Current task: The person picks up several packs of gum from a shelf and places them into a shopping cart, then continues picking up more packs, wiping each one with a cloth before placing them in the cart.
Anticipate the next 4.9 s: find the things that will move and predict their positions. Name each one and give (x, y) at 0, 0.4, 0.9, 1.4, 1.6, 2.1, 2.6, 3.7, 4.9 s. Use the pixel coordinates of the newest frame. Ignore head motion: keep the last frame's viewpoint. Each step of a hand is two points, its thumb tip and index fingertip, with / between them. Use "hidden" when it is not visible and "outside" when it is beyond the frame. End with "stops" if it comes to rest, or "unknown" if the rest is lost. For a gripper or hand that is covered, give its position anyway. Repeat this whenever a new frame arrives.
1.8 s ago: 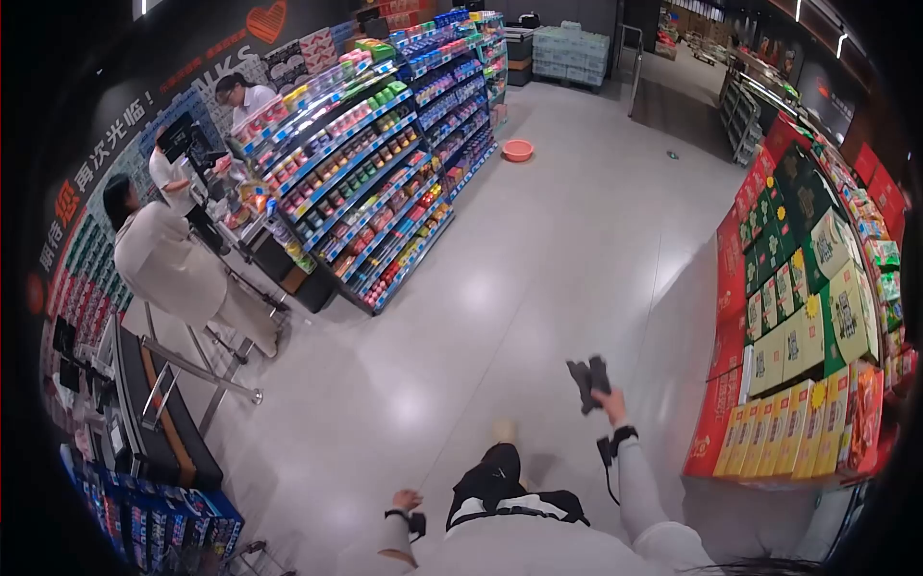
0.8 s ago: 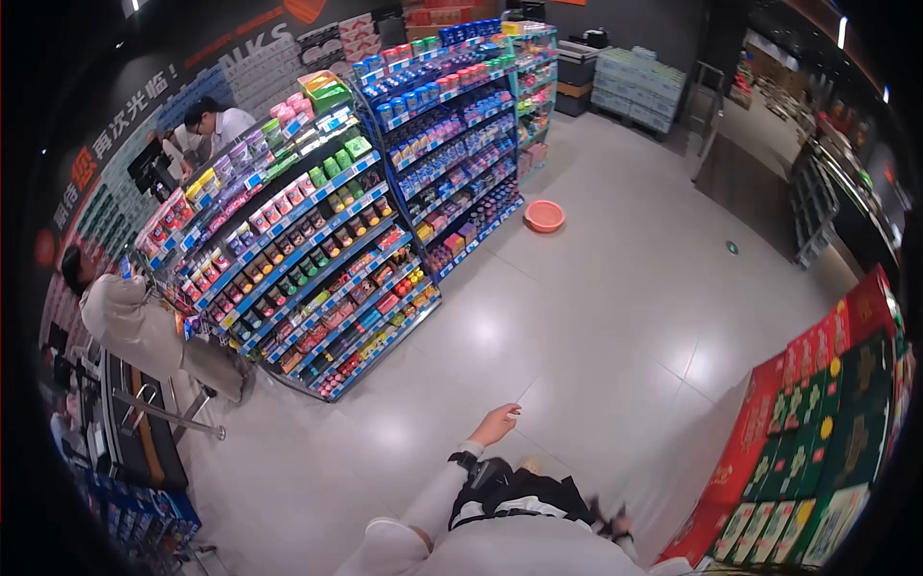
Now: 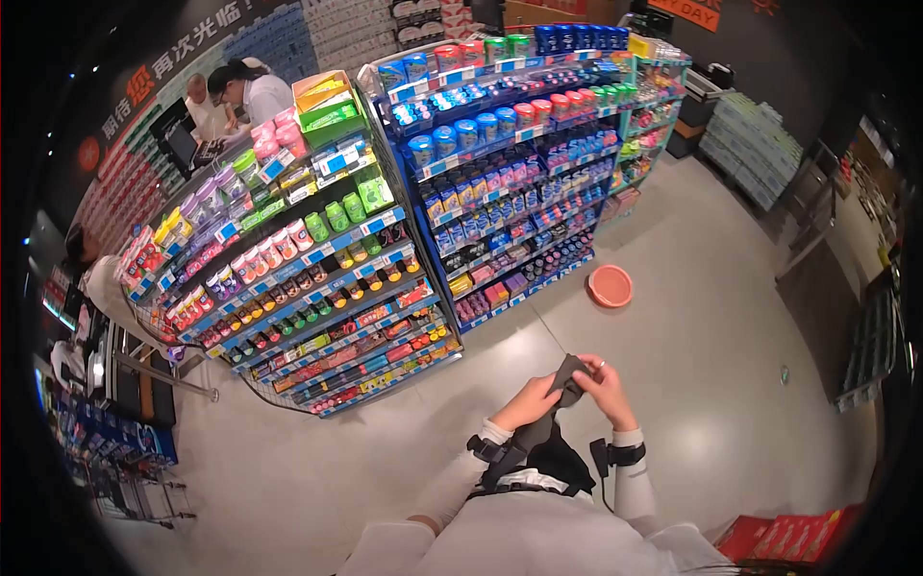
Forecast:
dark gray cloth: (560, 392) (487, 299) (445, 244) (441, 213) (433, 209) (429, 191) (437, 174) (440, 175) (434, 194)
bunch of blue gum packs: hidden (431, 106) (431, 106) (420, 113) (421, 113) (423, 111) (426, 110) (419, 145) (412, 178)
left hand: (559, 394)/(566, 377) (485, 306)/(487, 298) (438, 250)/(440, 242) (434, 220)/(437, 211) (428, 215)/(424, 208) (419, 180)/(416, 186) (437, 141)/(409, 121) (437, 154)/(421, 146) (429, 179)/(412, 174)
right hand: (575, 370)/(571, 363) (516, 186)/(510, 180) (427, 125)/(420, 98) (432, 121)/(417, 99) (434, 121)/(417, 100) (438, 122)/(422, 98) (447, 119)/(429, 93) (429, 132)/(420, 124) (400, 126)/(410, 108)

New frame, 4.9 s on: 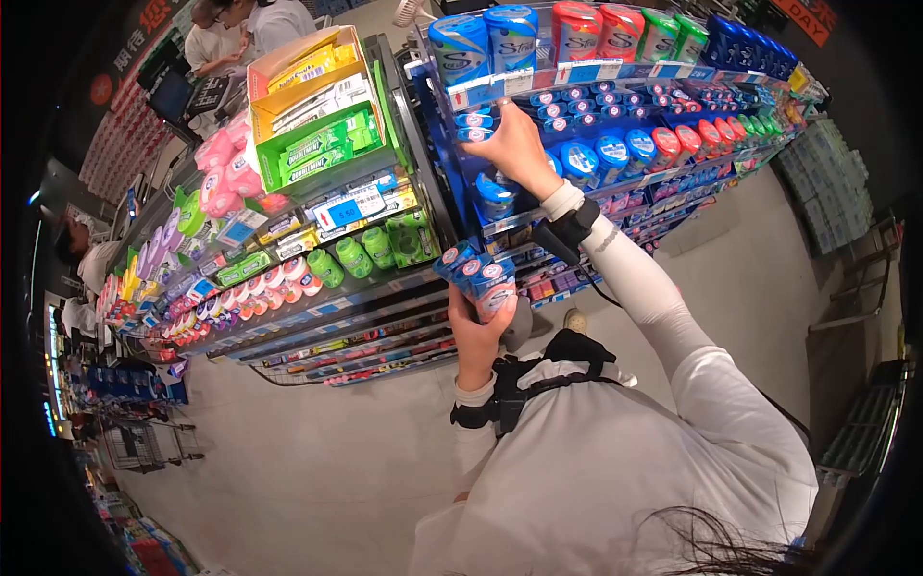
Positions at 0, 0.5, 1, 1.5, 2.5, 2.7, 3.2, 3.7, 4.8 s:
dark gray cloth: (515, 327) (509, 323) (501, 310) (505, 305) (539, 403) (539, 403) (536, 405) (532, 406) (497, 368)
bunch of blue gum packs: (479, 276) (466, 280) (443, 274) (448, 266) (542, 358) (540, 360) (538, 364) (537, 375) (535, 387)
bunch of blue gum packs: (475, 127) (500, 121) (505, 124) (533, 149) (589, 376) (585, 377) (587, 380) (593, 376) (503, 132)
left hand: (511, 297)/(479, 266) (500, 297)/(465, 267) (480, 285)/(451, 266) (472, 282)/(456, 266) (547, 393)/(540, 342) (556, 392)/(550, 344) (546, 396)/(557, 352) (535, 409)/(555, 370) (536, 418)/(553, 376)
right hand: (465, 144)/(487, 107) (474, 132)/(522, 96) (486, 140)/(524, 103) (516, 174)/(554, 122) (597, 386)/(567, 349) (592, 392)/(567, 356) (601, 392)/(581, 356) (612, 386)/(588, 348) (500, 131)/(503, 116)

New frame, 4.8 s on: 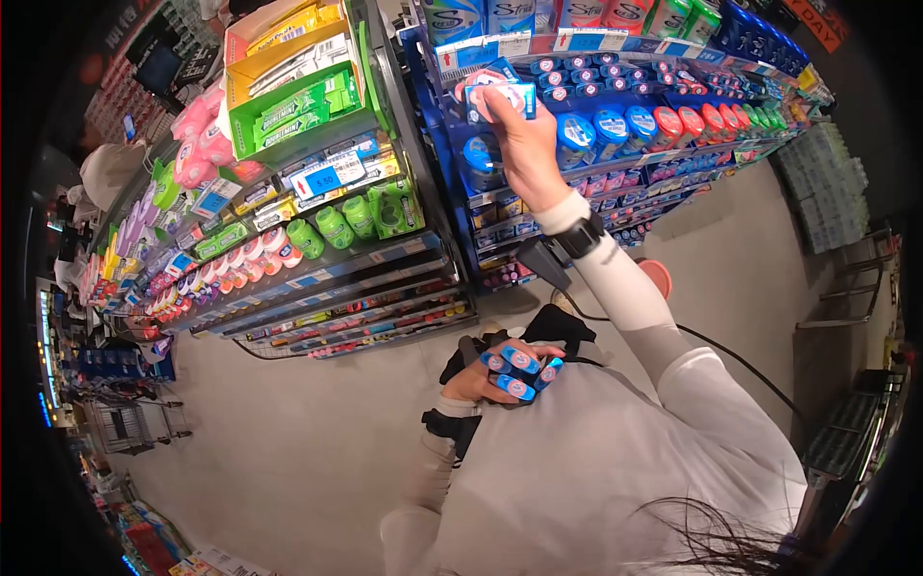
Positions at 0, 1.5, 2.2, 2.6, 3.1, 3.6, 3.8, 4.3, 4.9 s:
dark gray cloth: (479, 350) (479, 359) (479, 359) (484, 356) (490, 354) (495, 352) (497, 351) (528, 389) (531, 389)
bunch of blue gum packs: (495, 98) (463, 89) stops
left hand: (519, 404)/(538, 360) (520, 414)/(541, 369) (521, 415)/(539, 367) (521, 414)/(543, 367) (525, 410)/(547, 366) (528, 409)/(549, 363) (528, 405)/(546, 365) (521, 389)/(537, 351) (525, 388)/(556, 345)
right hand: (492, 97)/(496, 82) (462, 73)/(475, 66) (465, 93)/(478, 69) (468, 98)/(480, 70) (481, 117)/(485, 81) (485, 99)/(486, 69) (488, 100)/(485, 71) (555, 189)/(534, 169) (542, 103)/(550, 63)

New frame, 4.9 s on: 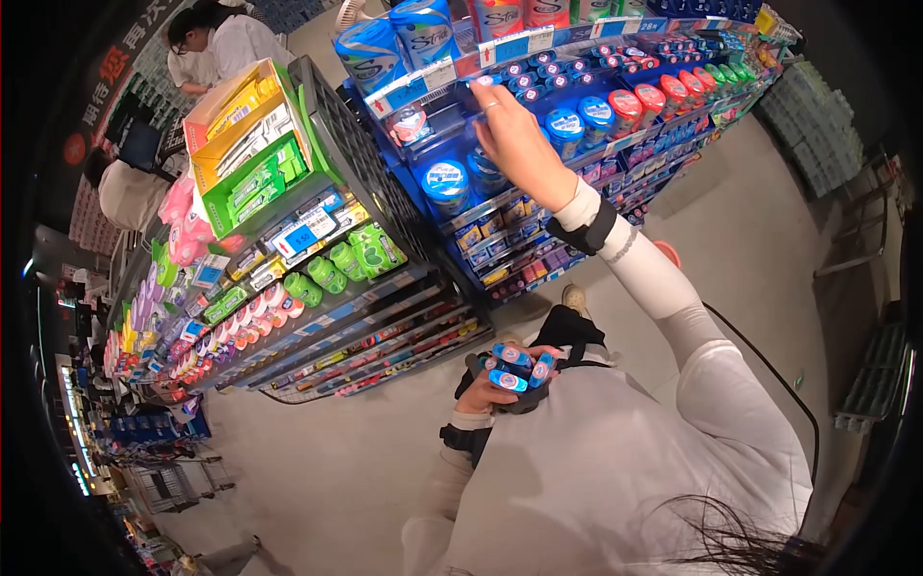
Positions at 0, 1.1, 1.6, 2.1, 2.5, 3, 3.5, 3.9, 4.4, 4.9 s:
blue gum pack: (477, 94) (482, 92) (474, 108) (463, 108) (457, 109) (440, 118) stops
small stack of blue gum packs: hidden hidden hidden hidden hidden (486, 88) (486, 88) (488, 100) (481, 98) (475, 111)
left hand: (518, 400)/(544, 353) (510, 407)/(523, 364) stops
right hand: (480, 123)/(476, 82) (464, 134)/(454, 95) (455, 125)/(482, 76) (458, 122)/(479, 85) (455, 107)/(464, 87) (445, 110)/(441, 101) (460, 119)/(467, 112) (495, 123)/(492, 83) (481, 114)/(482, 84) (479, 109)/(490, 93)

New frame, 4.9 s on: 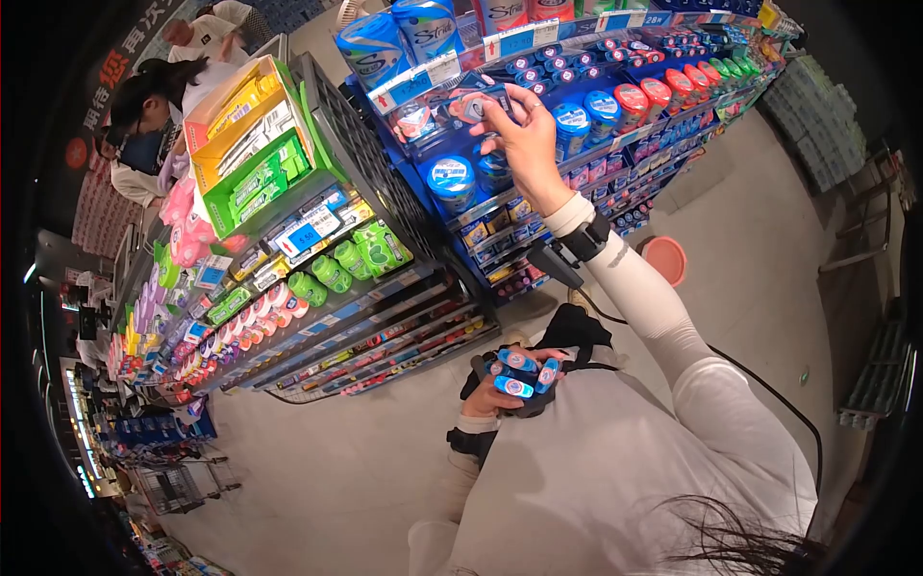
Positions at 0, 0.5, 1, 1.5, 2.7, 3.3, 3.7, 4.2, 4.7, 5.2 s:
small stack of blue gum packs: (480, 105) (463, 95) (446, 105) (448, 121) (436, 97) (439, 94) (467, 89) (476, 86) (466, 92) (472, 92)
left hand: (524, 408)/(535, 366) (524, 410)/(537, 369) (523, 409)/(535, 366) (525, 409)/(540, 364) stops
right hand: (484, 103)/(495, 87) (469, 88)/(471, 81) (454, 87)/(461, 82) (455, 110)/(459, 102) (417, 95)/(435, 98) (418, 98)/(433, 90) (461, 64)/(459, 61) (472, 70)/(475, 68) (459, 79)/(459, 66) (467, 89)/(473, 78)

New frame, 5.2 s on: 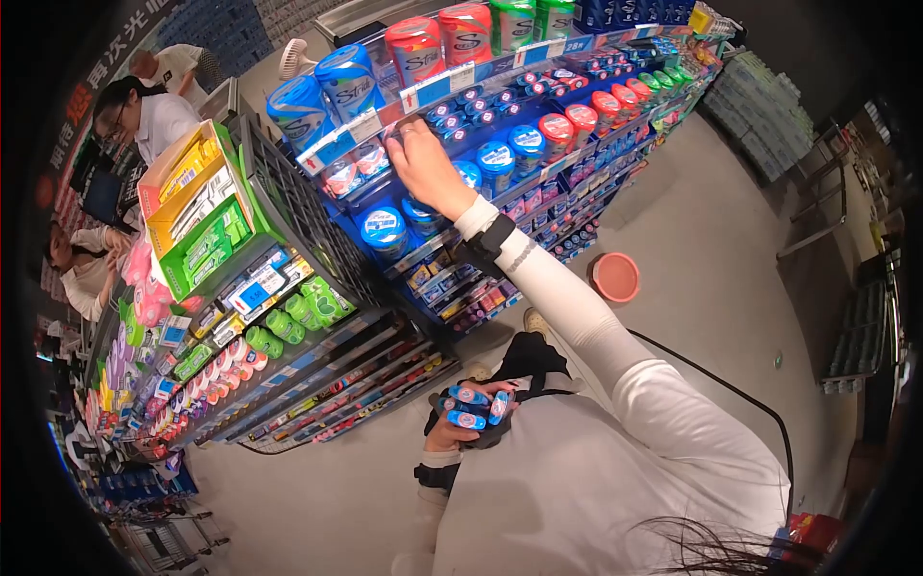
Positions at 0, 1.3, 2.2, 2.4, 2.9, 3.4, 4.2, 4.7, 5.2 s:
dark gray cloth: (487, 435) (476, 418) (479, 426) (479, 424) (480, 425) (474, 421) (477, 438) (480, 441) (482, 444)
bunch of blue gum packs: (475, 406) (452, 389) (453, 396) (453, 393) (461, 386) (452, 389) (456, 409) (460, 412) (461, 415)
blue gum pack: hidden (482, 382) (397, 140) (395, 142) (395, 144) (395, 144) hidden hidden hidden
blue gum pack: hidden hidden hidden hidden hidden (456, 361) (374, 156) (371, 162) (366, 161)
left hand: (480, 437)/(485, 397) (456, 417)/(465, 376) (464, 425)/(481, 385) (464, 423)/(477, 382) (468, 415)/(484, 386) (463, 405)/(475, 374) (469, 425)/(470, 381) (472, 429)/(476, 389) (474, 433)/(477, 391)
right hand: (391, 142)/(397, 129) (507, 392)/(479, 364) (399, 133)/(406, 127) (404, 133)/(408, 120) (419, 156)/(414, 130) (469, 381)/(461, 379) (370, 147)/(379, 146) (364, 180)/(378, 145) (367, 191)/(349, 155)

